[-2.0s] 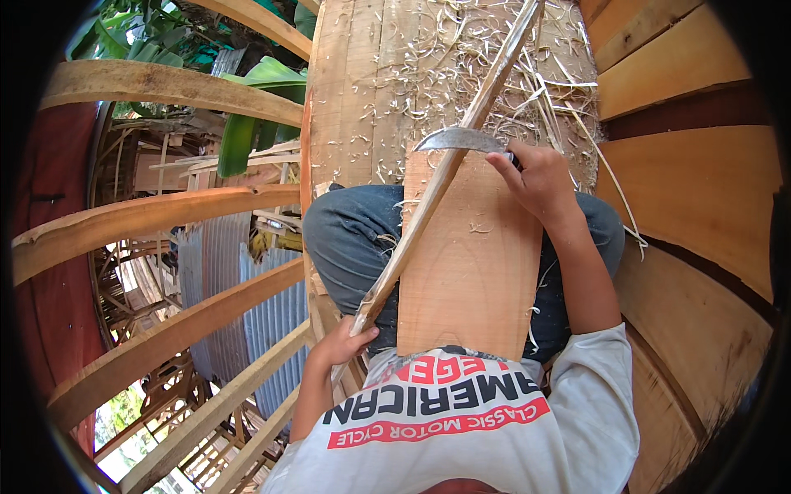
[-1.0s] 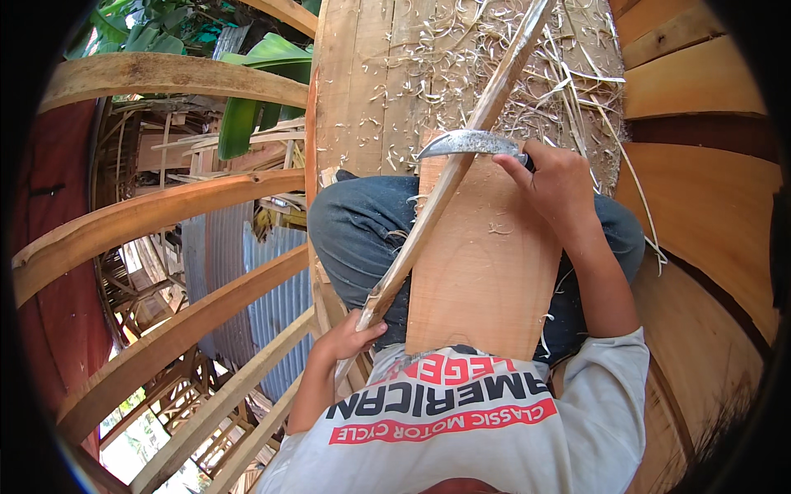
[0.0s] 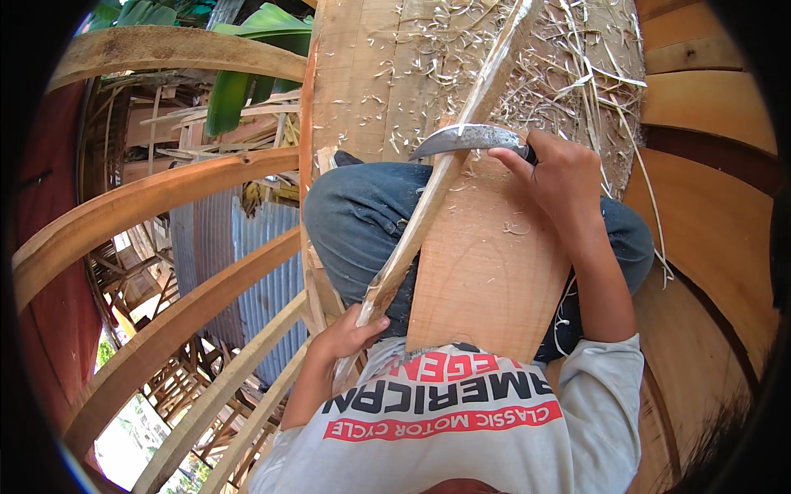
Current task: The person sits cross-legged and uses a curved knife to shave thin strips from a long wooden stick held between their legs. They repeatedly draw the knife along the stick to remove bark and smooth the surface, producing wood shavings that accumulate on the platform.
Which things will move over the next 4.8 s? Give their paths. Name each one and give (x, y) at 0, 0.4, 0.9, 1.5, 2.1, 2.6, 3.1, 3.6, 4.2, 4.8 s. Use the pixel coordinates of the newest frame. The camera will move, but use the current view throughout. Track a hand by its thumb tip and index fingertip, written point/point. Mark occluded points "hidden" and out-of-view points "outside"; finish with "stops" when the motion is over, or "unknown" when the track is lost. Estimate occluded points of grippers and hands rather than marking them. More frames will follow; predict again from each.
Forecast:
long wooden stick: (442, 174) (460, 158) (474, 167) (494, 187) (518, 162) (515, 166) (502, 165) (509, 179) (491, 188) (523, 158)
curved knife: (482, 137) (512, 120) (589, 69) (603, 65) (575, 153) (530, 192) (592, 111) (515, 191) (548, 162) (595, 124)
left hand: (388, 321)/(379, 328) (387, 319)/(378, 326) (400, 312)/(381, 326) (392, 312)/(380, 303) (382, 316)/(375, 307) (380, 317)/(377, 309) (384, 314)/(383, 307) (385, 313)/(374, 311) (396, 310)/(386, 310) (389, 310)/(381, 308)
right hand: (493, 150)/(543, 163) (527, 140)/(557, 153) (595, 92)/(603, 123) (604, 106)/(598, 122) (585, 177)/(605, 196) (535, 211)/(573, 224) (607, 134)/(624, 166) (531, 209)/(558, 218) (555, 184)/(580, 193) (596, 149)/(617, 174)

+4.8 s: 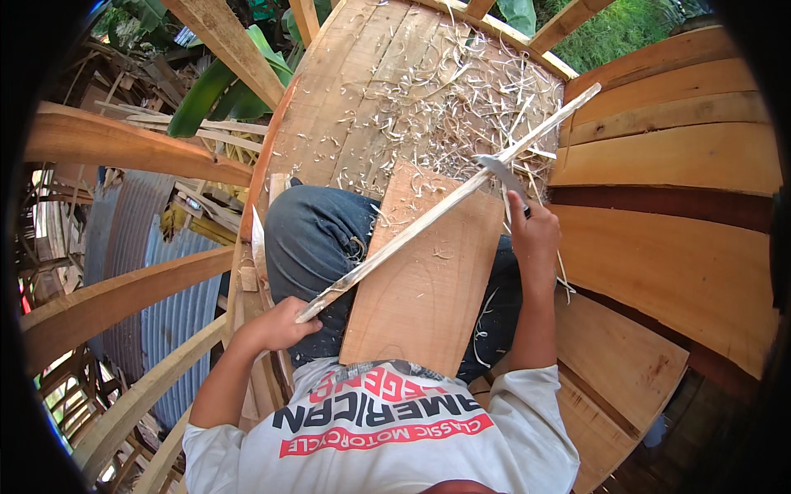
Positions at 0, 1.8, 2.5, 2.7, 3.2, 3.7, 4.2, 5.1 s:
long wooden stick: (447, 204) (493, 164) (538, 192) (527, 190) (490, 213) (496, 215) stops
curved knife: (508, 179) (533, 226) (525, 250) (521, 242) (500, 262) (511, 258) (522, 246) (502, 254)
left hand: (321, 329)/(311, 328) (320, 335)/(316, 328) (429, 301)/(419, 258) (445, 284)/(440, 269) (418, 295)/(419, 285) (410, 317)/(416, 292) (414, 319)/(423, 283) (415, 316)/(422, 282)
right hand: (507, 196)/(522, 218) (511, 227)/(498, 216) (492, 260)/(484, 252) (490, 272)/(486, 269) (505, 283)/(517, 303) (519, 274)/(534, 295) (519, 259)/(546, 279) (512, 269)/(525, 283)

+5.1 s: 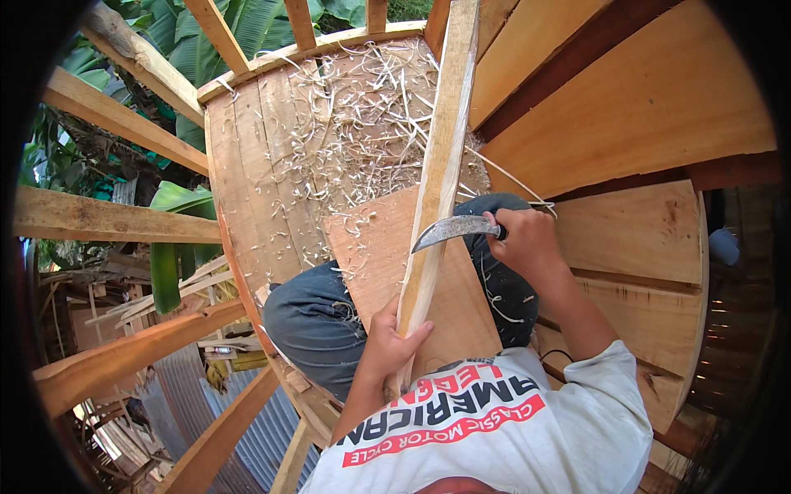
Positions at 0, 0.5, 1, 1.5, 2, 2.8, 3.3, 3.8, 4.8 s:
long wooden stick: (435, 204) (437, 206) (434, 208) (432, 205) (428, 203) (425, 208) (432, 224) (429, 195) (433, 207)
curved knife: (463, 225) (476, 168) (458, 222) (462, 163) (456, 157) (447, 203) (505, 111) (481, 141) (476, 224)
left hand: (430, 326)/(418, 294) (432, 323)/(417, 291) (432, 318)/(417, 295) (434, 312)/(415, 289) (430, 311)/(412, 285) (436, 310)/(422, 283) (442, 313)/(426, 277) (431, 314)/(419, 280) (431, 313)/(423, 286)
right hand: (481, 231)/(501, 232) (503, 171)/(508, 172) (485, 221)/(493, 219) (489, 170)/(493, 165) (473, 173)/(481, 171) (469, 210)/(478, 202) (510, 149)/(512, 156) (489, 188)/(503, 187) (480, 238)/(497, 244)

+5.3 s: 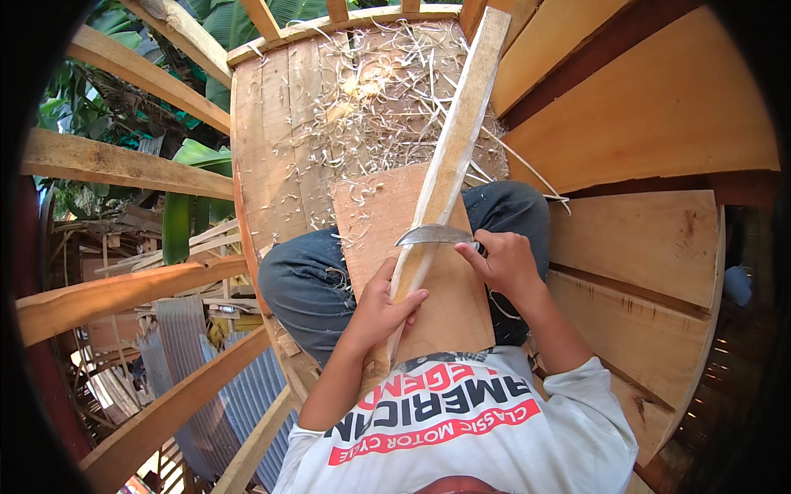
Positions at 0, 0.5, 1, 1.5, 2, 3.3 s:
long wooden stick: (440, 191) (429, 196) (425, 200) (424, 188) (415, 180) (414, 180)
curved knife: (445, 235) (444, 216) (459, 169) (456, 168) (441, 175) (444, 164)
left hand: (427, 292)/(417, 263) (425, 290)/(409, 267) (424, 290)/(409, 263) (424, 286)/(406, 256) (419, 284)/(402, 249) (419, 289)/(401, 253)
right hand: (455, 247)/(485, 253) (453, 225)/(492, 227) (464, 181)/(502, 189) (467, 179)/(497, 183) (462, 211)/(475, 220) (460, 202)/(476, 216)

